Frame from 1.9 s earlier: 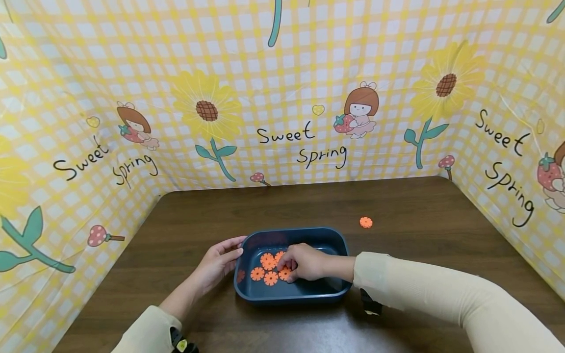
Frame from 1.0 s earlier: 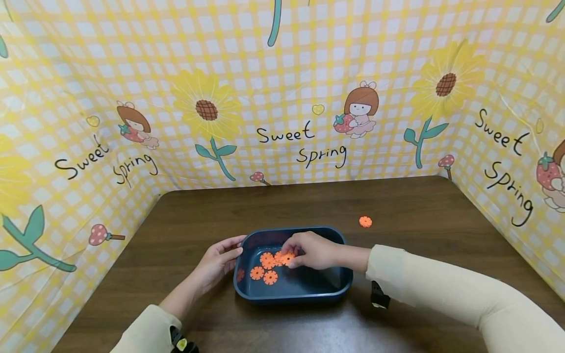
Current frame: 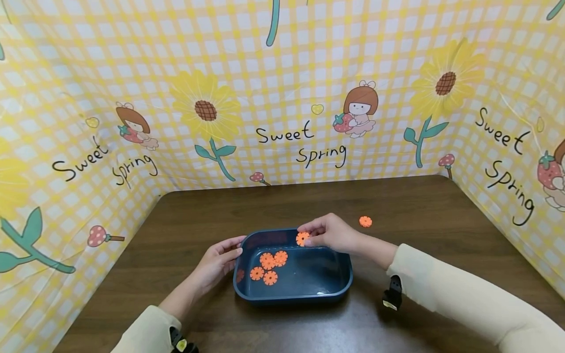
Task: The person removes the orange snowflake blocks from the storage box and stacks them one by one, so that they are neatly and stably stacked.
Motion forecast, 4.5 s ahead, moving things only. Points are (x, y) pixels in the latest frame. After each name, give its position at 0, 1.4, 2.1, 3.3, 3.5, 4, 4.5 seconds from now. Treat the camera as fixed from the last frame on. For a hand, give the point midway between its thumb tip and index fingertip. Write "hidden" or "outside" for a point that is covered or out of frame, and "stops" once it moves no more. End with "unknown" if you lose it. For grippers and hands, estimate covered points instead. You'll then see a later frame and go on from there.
orange snowflake block: (303, 238) (364, 207) (368, 214) (366, 219) stops
right hand: (292, 236) (353, 207) (358, 213) (355, 219) (355, 219) (355, 220) (356, 213)

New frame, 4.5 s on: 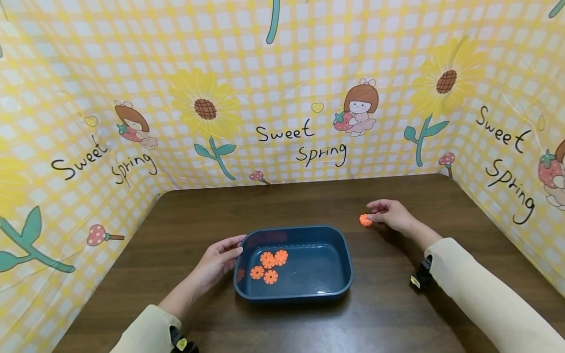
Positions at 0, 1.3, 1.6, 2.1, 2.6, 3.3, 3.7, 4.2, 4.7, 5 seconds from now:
right hand: (356, 212) (299, 224) (281, 240) (272, 253) (270, 258) (269, 259) stops

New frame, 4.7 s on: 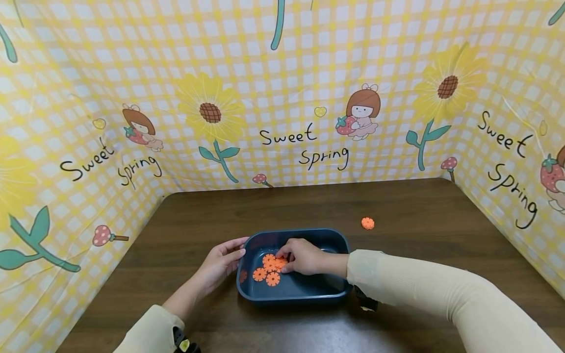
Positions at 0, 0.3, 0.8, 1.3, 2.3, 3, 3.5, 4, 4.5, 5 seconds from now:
orange snowflake block: (282, 265) (282, 265) (283, 265) (286, 258) (310, 229) (346, 208) (362, 208) (370, 215) (368, 219) (368, 221)
right hand: (269, 262) (269, 264) (272, 265) (274, 259) (298, 230) (333, 209) (349, 209) (357, 215) (357, 219) (355, 221)

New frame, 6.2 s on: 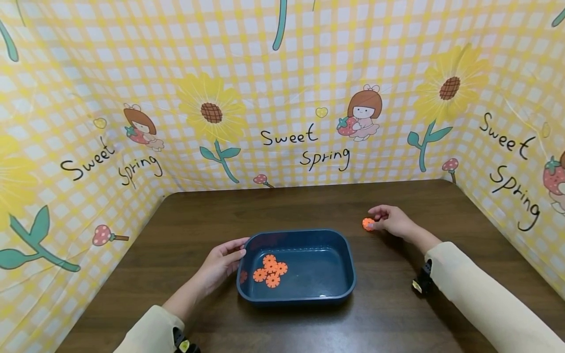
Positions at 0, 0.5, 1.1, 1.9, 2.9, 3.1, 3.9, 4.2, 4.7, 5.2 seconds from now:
right hand: (358, 219) (357, 212) (329, 211) (285, 235) (270, 261) (269, 263) (270, 267) stops

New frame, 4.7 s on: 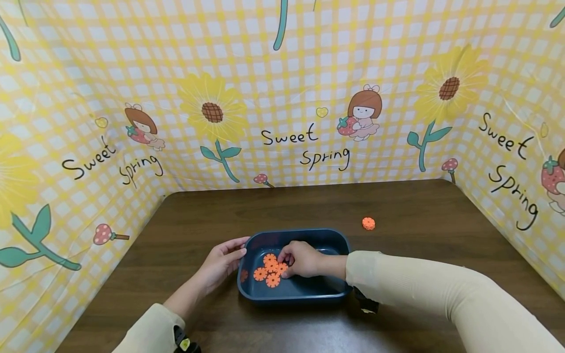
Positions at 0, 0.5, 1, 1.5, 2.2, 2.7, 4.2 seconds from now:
orange snowflake block: (282, 269) (284, 267) (285, 267) (285, 267) (289, 264) (290, 254) (353, 210)
right hand: (271, 267) (273, 266) (272, 266) (273, 266) (277, 263) (278, 253) (343, 210)

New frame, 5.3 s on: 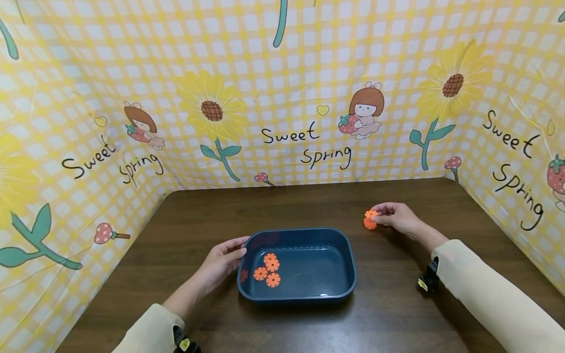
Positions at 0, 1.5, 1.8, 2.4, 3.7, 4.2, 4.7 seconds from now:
right hand: (361, 214) (361, 219) (360, 220) (361, 215) (308, 215) (279, 237) (266, 258)

